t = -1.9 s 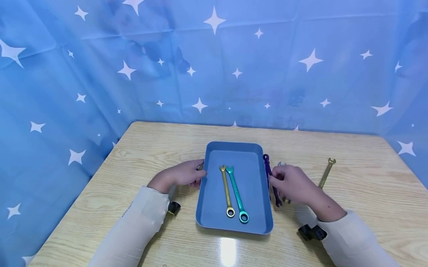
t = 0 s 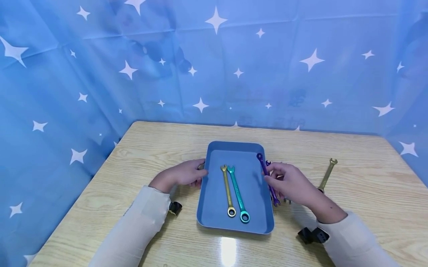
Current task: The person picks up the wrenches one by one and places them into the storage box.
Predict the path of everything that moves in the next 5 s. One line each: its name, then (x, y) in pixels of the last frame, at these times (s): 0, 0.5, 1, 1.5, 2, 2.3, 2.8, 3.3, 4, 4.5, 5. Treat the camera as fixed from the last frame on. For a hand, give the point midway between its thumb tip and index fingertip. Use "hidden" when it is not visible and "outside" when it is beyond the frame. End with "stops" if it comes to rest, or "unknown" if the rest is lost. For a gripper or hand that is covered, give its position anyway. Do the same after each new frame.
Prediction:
purple ratchet wrench: (267, 179) (267, 182) (267, 182) (266, 184) (264, 186) (262, 187) (257, 189) (252, 188) (247, 188) stops
right hand: (268, 178) (267, 181) (267, 181) (266, 182) (264, 183) (262, 185) (260, 188) (256, 188) (251, 188) (249, 189) (250, 191)

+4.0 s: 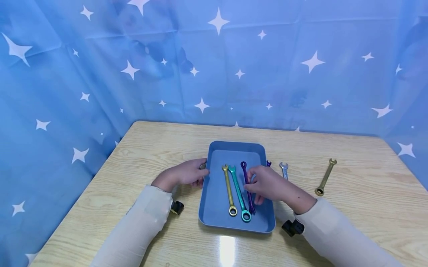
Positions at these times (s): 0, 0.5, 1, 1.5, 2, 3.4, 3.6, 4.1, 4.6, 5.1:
right hand: (252, 187) (250, 189) (251, 191) (250, 190) (249, 191) (261, 179) (268, 176) (283, 171) (287, 174) (288, 180)

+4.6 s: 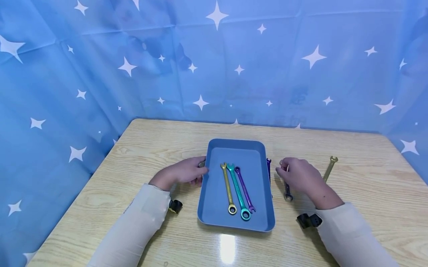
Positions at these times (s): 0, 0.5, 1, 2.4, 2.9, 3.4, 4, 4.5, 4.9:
silver open-end wrench: (286, 181) (286, 181) (286, 181) (287, 185) (290, 189) (290, 189) (290, 188) (285, 180) (283, 179)
right hand: (287, 172) (288, 178) (290, 179) (293, 183) (293, 185) (292, 185) (291, 183) (285, 177) (283, 175)

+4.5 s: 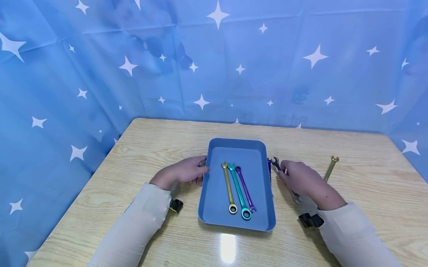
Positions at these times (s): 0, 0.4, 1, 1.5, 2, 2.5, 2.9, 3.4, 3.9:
silver open-end wrench: (286, 180) (284, 179) (283, 179) (282, 177) (281, 176) (280, 175) (277, 173) (275, 173) (271, 172)
right hand: (286, 177) (283, 175) (283, 176) (283, 174) (283, 172) (281, 171) (278, 170) (276, 168) (273, 169)

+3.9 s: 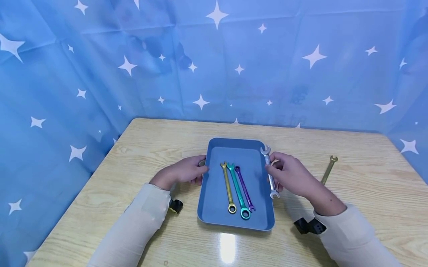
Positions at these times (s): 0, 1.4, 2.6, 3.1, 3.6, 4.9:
silver open-end wrench: (270, 172) (262, 175) (256, 185) (257, 187) stops
right hand: (272, 169) (266, 174) (261, 183) stops

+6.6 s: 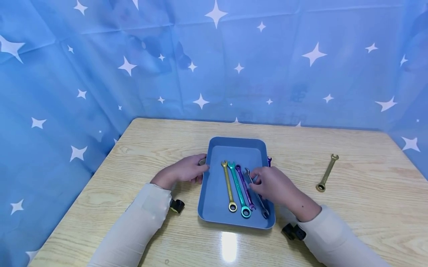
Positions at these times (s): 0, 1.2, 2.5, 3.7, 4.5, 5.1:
right hand: (254, 183) (253, 182) (263, 171) (276, 170) (282, 165) (286, 166)

